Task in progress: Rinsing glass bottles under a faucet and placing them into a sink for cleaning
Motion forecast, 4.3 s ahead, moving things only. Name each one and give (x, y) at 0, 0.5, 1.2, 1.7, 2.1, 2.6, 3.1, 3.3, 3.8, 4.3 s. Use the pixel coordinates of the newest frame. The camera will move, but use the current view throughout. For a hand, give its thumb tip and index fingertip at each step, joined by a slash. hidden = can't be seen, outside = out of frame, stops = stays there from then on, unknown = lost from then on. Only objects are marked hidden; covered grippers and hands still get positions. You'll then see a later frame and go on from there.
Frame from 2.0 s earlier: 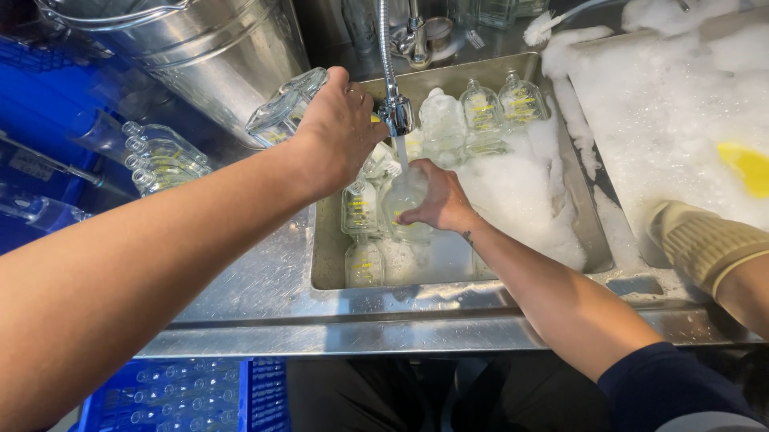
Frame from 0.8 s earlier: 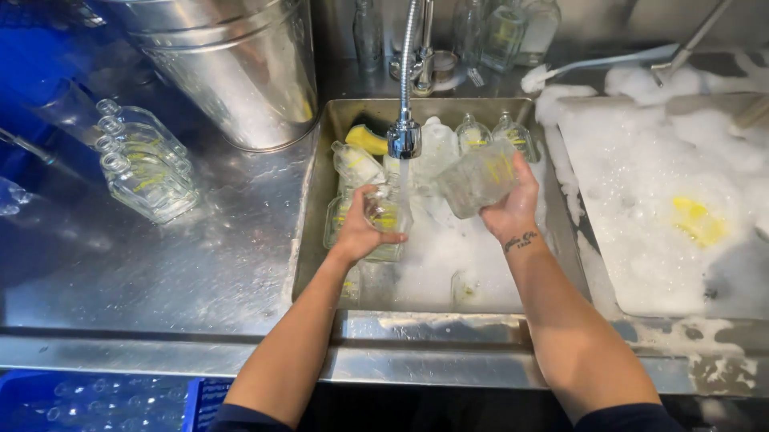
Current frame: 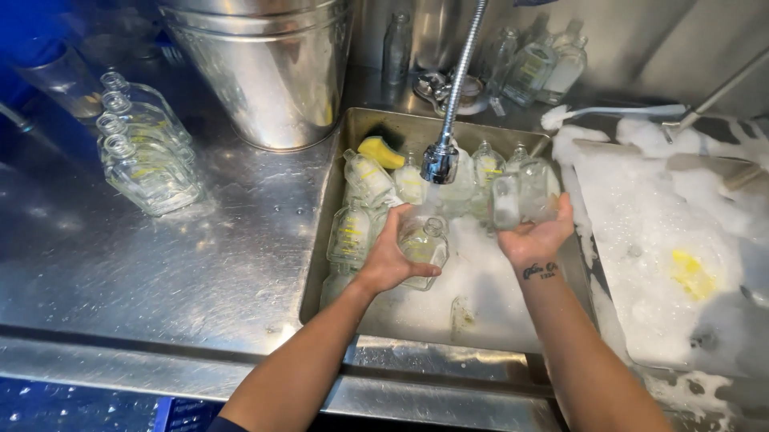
pair of clear glass bottles with yellow print: (422, 248) (422, 244) (419, 240) (420, 242) (419, 242) (420, 230) (420, 212) (422, 215) stops
pair of clear glass bottles with yellow print: (524, 197) (502, 120) (521, 103) (541, 139) (585, 147) (624, 220) (591, 244) (557, 253) (569, 245) (565, 201)
left hand: (441, 274)/(418, 209) (438, 271)/(416, 209) (436, 270)/(413, 209) (436, 270)/(413, 206) (436, 270)/(413, 207) (437, 255)/(408, 199) (439, 247)/(406, 191) stops
right hand: (566, 183)/(532, 183) (528, 130)/(494, 127) (551, 112)/(503, 103) (572, 141)/(533, 131) (627, 160)/(579, 134) (657, 226)/(597, 205) (634, 251)/(562, 234) (582, 250)/(535, 237) (597, 241)/(548, 225) (619, 189)/(577, 171)

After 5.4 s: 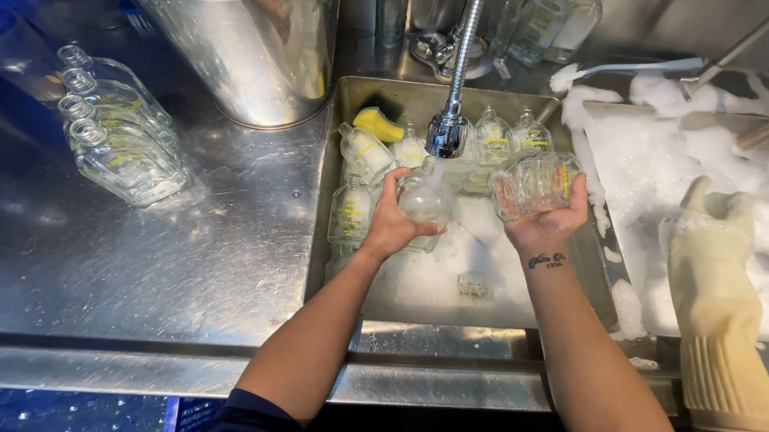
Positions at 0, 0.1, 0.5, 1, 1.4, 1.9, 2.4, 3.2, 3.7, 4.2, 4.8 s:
pair of clear glass bottles with yellow print: (424, 205) (424, 205) (422, 211) (425, 222) (343, 152) (347, 98) (363, 87) (379, 68) (380, 56) (383, 47) (386, 38)
pair of clear glass bottles with yellow print: (533, 185) (535, 184) (538, 181) (555, 180) (463, 213) (426, 234) (420, 227) stops
left hand: (445, 229)/(411, 171) (445, 231)/(411, 173) (442, 234)/(411, 176) (415, 222)/(456, 192) (349, 191)/(395, 179) (354, 151)/(427, 122) (397, 147)/(442, 113) (422, 136)/(455, 102) (425, 129)/(461, 96) (426, 127)/(465, 93) (432, 135)/(480, 94)
right hand: (581, 173)/(545, 157) (583, 172)/(547, 158) (587, 174)/(549, 159) (606, 165)/(567, 154) (464, 191)/(468, 179) (422, 231)/(416, 213) (414, 250)/(426, 189) (414, 246)/(426, 186) (416, 245)/(432, 183) stops

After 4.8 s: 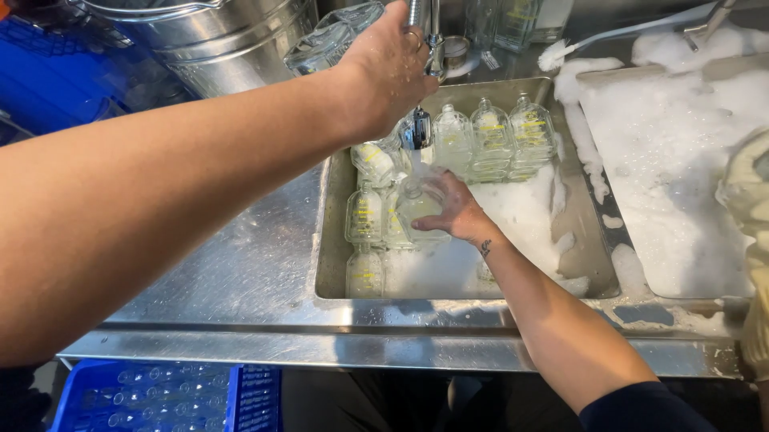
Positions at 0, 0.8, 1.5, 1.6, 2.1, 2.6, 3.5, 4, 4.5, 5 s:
pair of clear glass bottles with yellow print: (336, 50) (355, 105) (334, 170) (332, 167) (348, 170) stops
left hand: (389, 121)/(431, 79) (339, 104)/(382, 71) (336, 178)/(310, 166) (336, 176)/(308, 168) (352, 183)/(332, 161) (353, 180)/(335, 153) stops
right hand: (410, 224)/(427, 169) (416, 209)/(430, 171) (415, 210)/(438, 169) (412, 212)/(435, 168) (416, 211)/(437, 164) (417, 210)/(439, 168) (411, 228)/(421, 177) (411, 232)/(417, 182) (417, 232)/(423, 178) (417, 213)/(435, 167)

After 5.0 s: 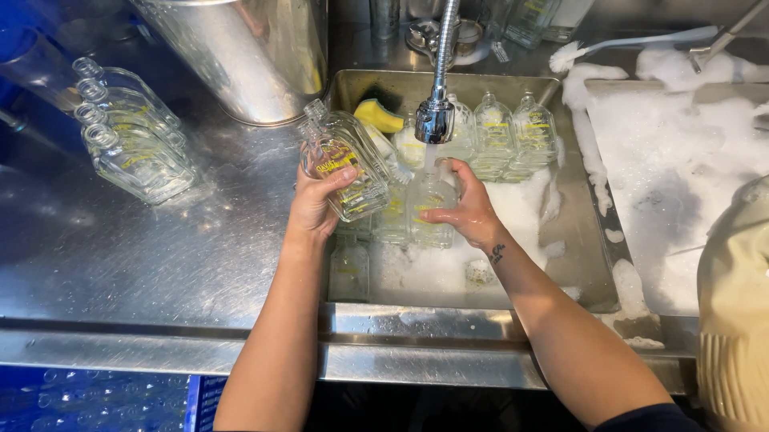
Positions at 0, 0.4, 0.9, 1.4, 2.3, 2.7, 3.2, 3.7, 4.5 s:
pair of clear glass bottles with yellow print: (347, 162) (345, 161) (326, 158) (420, 207) stops
pair of clear glass bottles with yellow print: (431, 206) (429, 205) (418, 200) (561, 128) (527, 163) (515, 179) (513, 168) (525, 165) (534, 171)
left hand: (356, 177)/(330, 141) (353, 171)/(323, 141) (346, 170)/(294, 134) (436, 238)/(407, 173) stops
right hand: (419, 216)/(439, 167) (423, 206)/(439, 169) (433, 165)/(419, 169) (602, 127)/(557, 124) (565, 154)/(529, 142) (544, 166)/(511, 162) (549, 159)/(517, 146) (566, 162)/(533, 152) (572, 153)/(537, 137)

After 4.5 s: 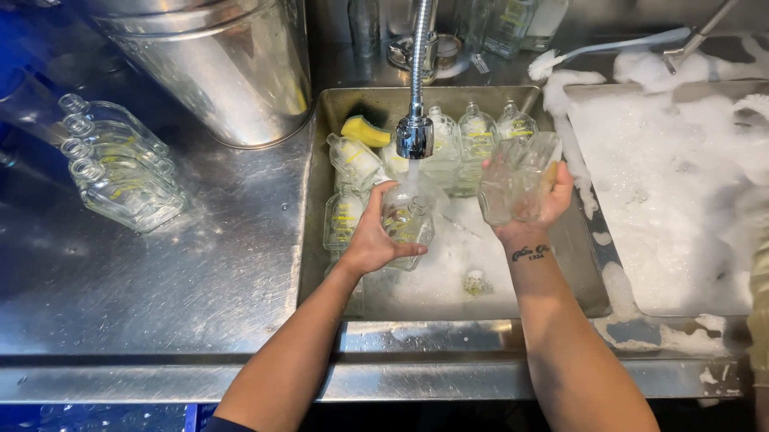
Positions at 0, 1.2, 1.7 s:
left hand: (427, 251)/(399, 185) (421, 238)/(386, 185) (423, 235)/(387, 183)
right hand: (554, 160)/(520, 145) (561, 167)/(522, 138) (542, 173)/(512, 165)

